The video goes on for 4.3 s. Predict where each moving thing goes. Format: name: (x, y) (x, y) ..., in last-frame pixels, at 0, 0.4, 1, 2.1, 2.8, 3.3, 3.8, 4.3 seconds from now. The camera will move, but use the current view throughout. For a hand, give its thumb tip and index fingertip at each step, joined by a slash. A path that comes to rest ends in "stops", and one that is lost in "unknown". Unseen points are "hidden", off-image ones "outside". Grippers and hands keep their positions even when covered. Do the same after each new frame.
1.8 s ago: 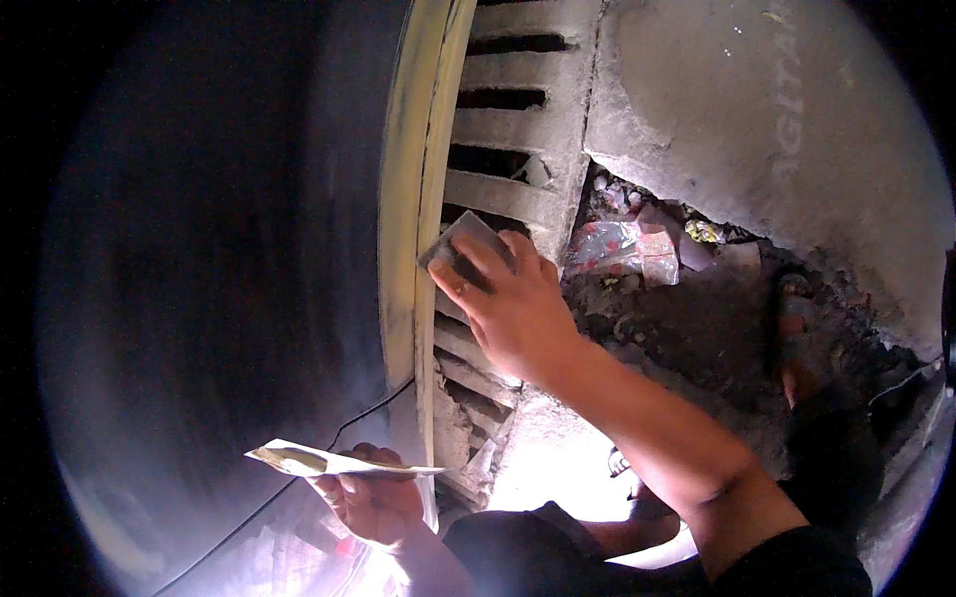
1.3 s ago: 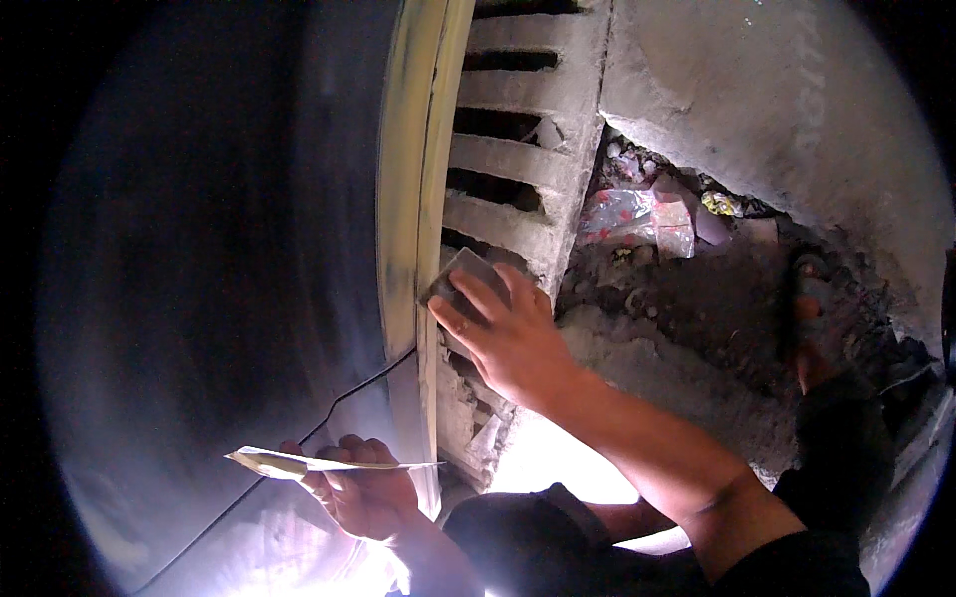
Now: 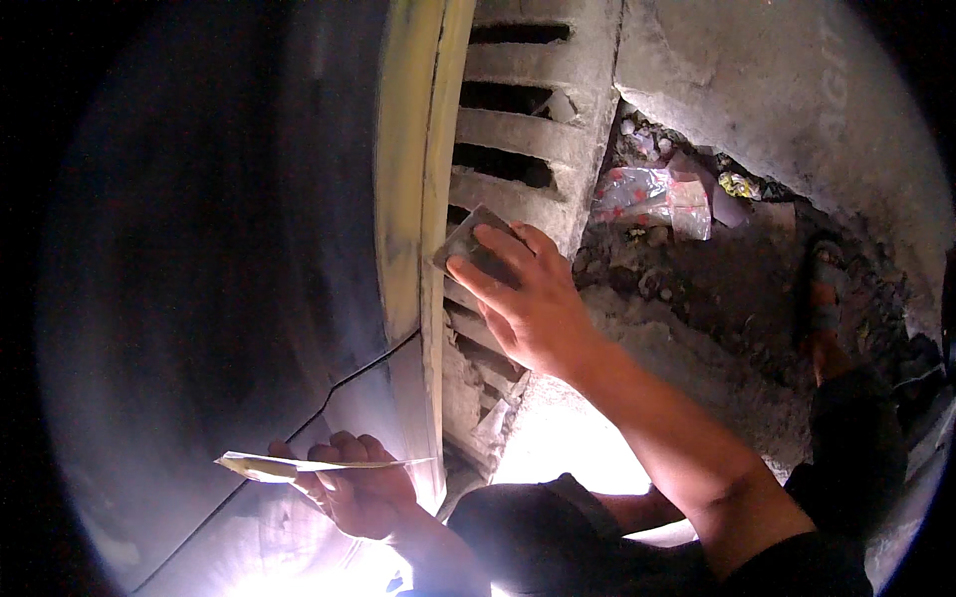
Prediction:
flat metal putty spreader: (478, 246) (481, 217) (482, 162) (599, 320) hidden outside outside outside
metal plate with yellow body filler: (311, 467) (318, 468) (324, 452) (369, 349) hidden hidden outside outside
left hand: (327, 478)/(281, 457) (324, 475)/(285, 458) (337, 471)/(286, 439) (371, 411)/(319, 326) unknown
right hand: (489, 307)/(456, 263) (490, 277)/(457, 236) (494, 226)/(455, 176) (631, 394)/(580, 327) unknown

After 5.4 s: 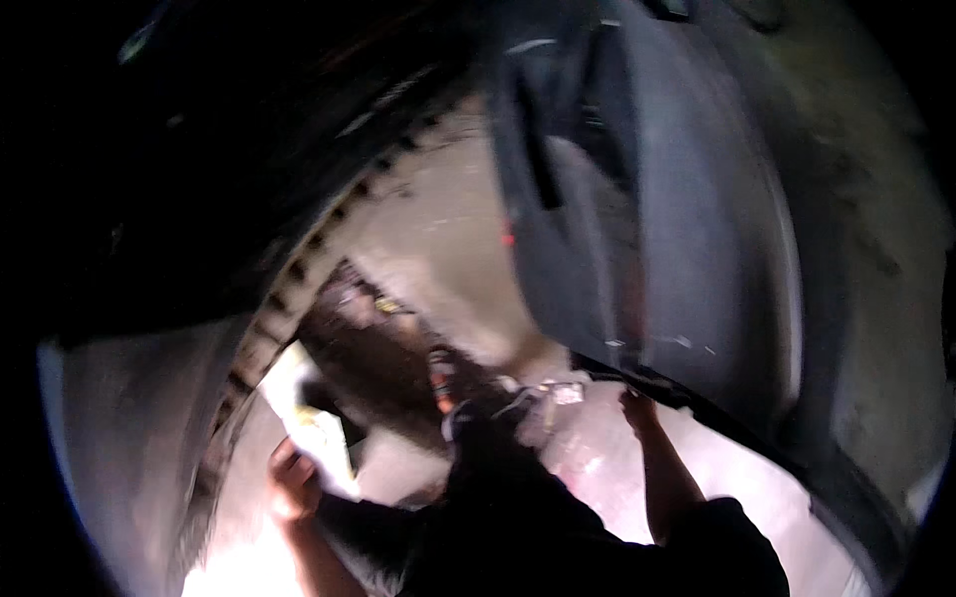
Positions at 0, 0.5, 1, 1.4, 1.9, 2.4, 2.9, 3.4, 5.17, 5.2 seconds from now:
flat metal putty spreader: (314, 393) (307, 375) (306, 398) (307, 403) (293, 429) (288, 433) (286, 435) (290, 422) (308, 379) (306, 379)
metal plate with yellow body filler: (324, 445) (313, 411) (314, 421) (320, 426) (305, 449) (297, 451) (295, 454) (300, 442) (310, 404) (310, 405)
dark car front door with chrome handle: (695, 231) (497, 196) stops
left hand: (310, 461)/(311, 429) (306, 430)/(305, 405) (308, 431)/(304, 413) (311, 436)/(307, 418) (301, 457)/(291, 440) (284, 450)/(288, 441) (286, 453)/(286, 445) (291, 440)/(287, 432) (300, 405)/(296, 395) (299, 406)/(296, 397)
right hand: (622, 397)/(626, 389) (419, 374)/(429, 373) (268, 308)/(269, 315) (278, 279)/(286, 287) (263, 310)/(257, 324) (244, 352)/(251, 357) (243, 347)/(249, 356) (252, 333)/(258, 334) (369, 186)/(374, 169) (362, 195)/(363, 170)

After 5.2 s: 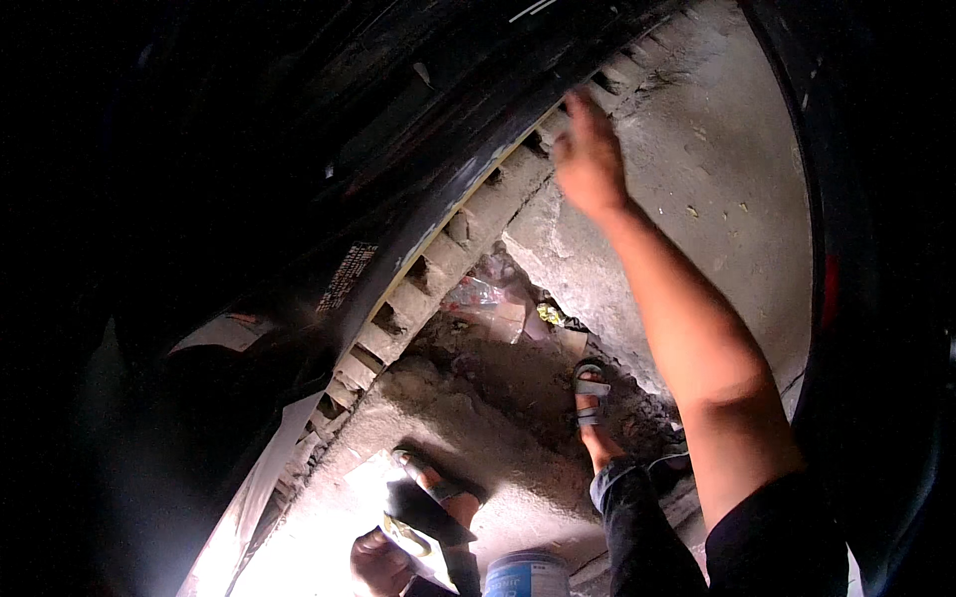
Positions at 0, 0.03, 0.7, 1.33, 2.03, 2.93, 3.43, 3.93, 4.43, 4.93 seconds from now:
flat metal putty spreader: (414, 500) (412, 499) (428, 464) (498, 464) (472, 256) (447, 278) (477, 249) (504, 226) (522, 196) (546, 175)
metal plate with yellow body filler: (415, 548) (415, 550) (433, 527) (406, 480) (407, 492) (404, 498) (400, 501) (402, 497) stops
left hand: (397, 550)/(392, 530) (396, 550)/(391, 532) (420, 544)/(417, 511) (405, 509)/(386, 473) (400, 518)/(387, 485) stops
right hand: (555, 134)/(565, 101) (539, 151)/(544, 100) (443, 433)/(418, 424) (522, 510)/(503, 481) (468, 289)/(442, 257) (440, 311)/(414, 276) (469, 283)/(446, 251) (492, 257)/(467, 225) (511, 228)/(486, 197) (534, 206)/(512, 171)

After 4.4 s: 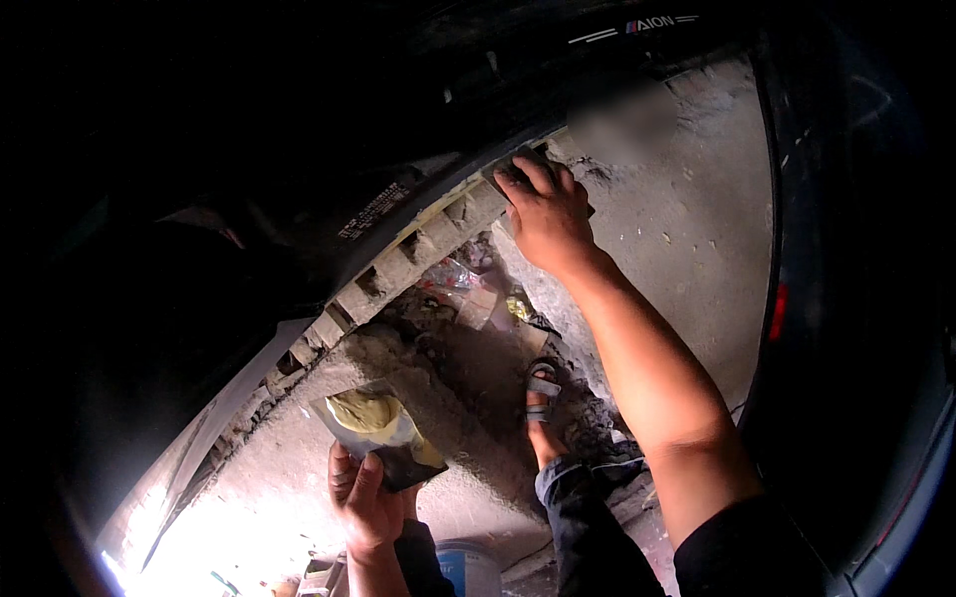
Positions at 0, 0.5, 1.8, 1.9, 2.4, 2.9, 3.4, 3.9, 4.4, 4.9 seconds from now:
flat metal putty spreader: (533, 185) (556, 173) (526, 202) (520, 197) (487, 211) (468, 234) (453, 239) (497, 202) (525, 187) (546, 176)
right hand: (517, 210)/(503, 178) (539, 196)/(528, 163) (510, 228)/(497, 194) (502, 225)/(488, 189) (475, 246)/(459, 206) (450, 266)/(437, 226) (442, 274)/(426, 233) (481, 237)/(466, 194) (510, 213)/(497, 176) (534, 204)/(519, 169)

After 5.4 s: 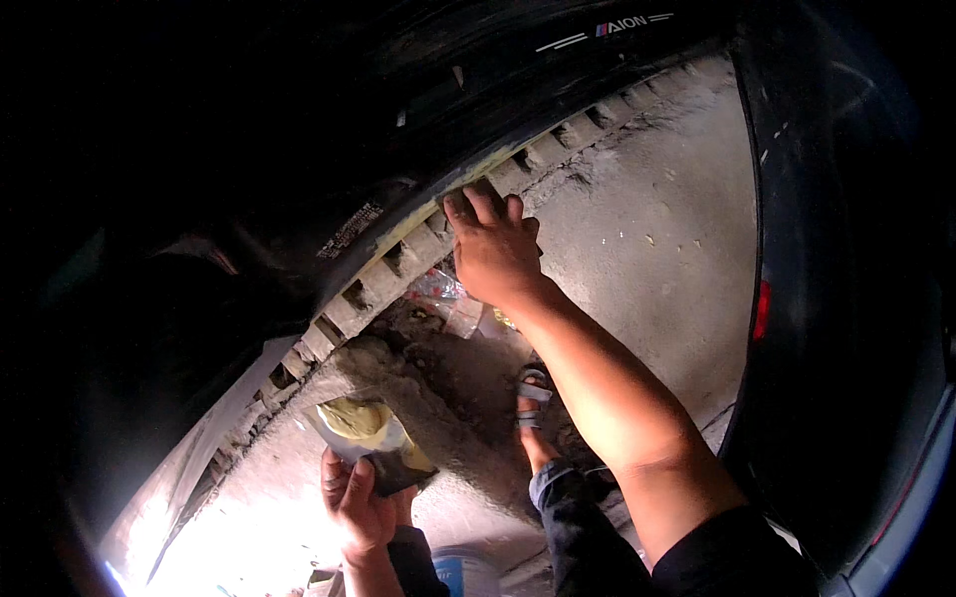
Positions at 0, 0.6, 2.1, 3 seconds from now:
flat metal putty spreader: (481, 213) (416, 260) (491, 204) (562, 160)
right hand: (467, 245)/(451, 199) (410, 286)/(400, 247) (473, 234)/(471, 192) (534, 181)/(539, 146)

